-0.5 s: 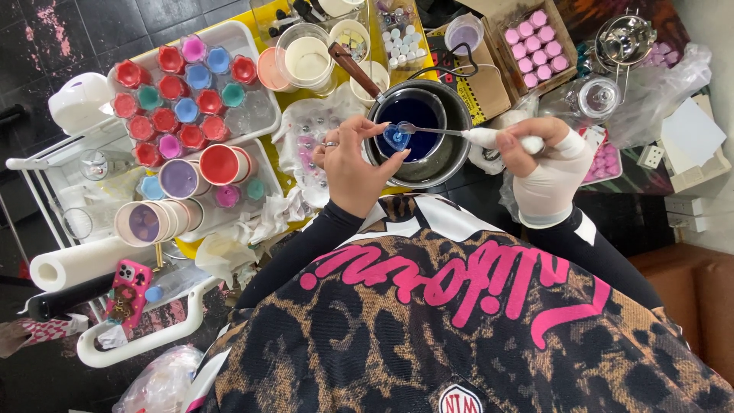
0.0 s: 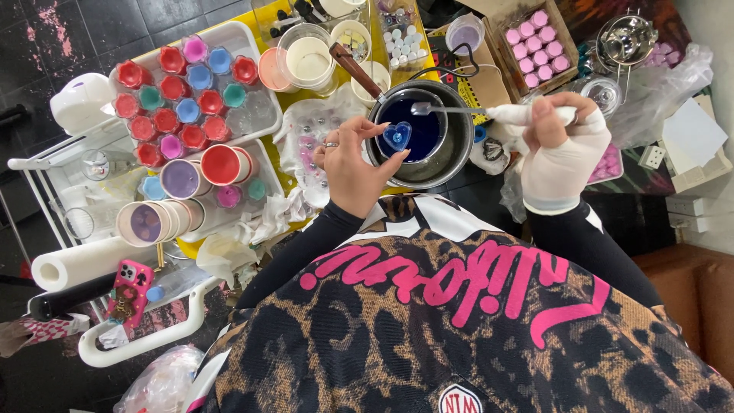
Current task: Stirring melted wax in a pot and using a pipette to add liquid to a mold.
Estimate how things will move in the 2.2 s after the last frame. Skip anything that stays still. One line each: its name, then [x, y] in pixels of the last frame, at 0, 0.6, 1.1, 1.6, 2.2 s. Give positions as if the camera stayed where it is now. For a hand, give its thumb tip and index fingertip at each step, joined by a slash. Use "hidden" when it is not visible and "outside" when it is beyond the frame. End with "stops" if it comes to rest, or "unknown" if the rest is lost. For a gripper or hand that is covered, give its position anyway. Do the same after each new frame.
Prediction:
metal spoon with white-wrapped handle: [493, 112] [455, 120] [484, 111] [473, 131] [464, 147]
right hand: [545, 105]/[548, 111] [484, 106]/[487, 107] [534, 96]/[536, 101] [520, 121]/[524, 121] [494, 155]/[507, 156]

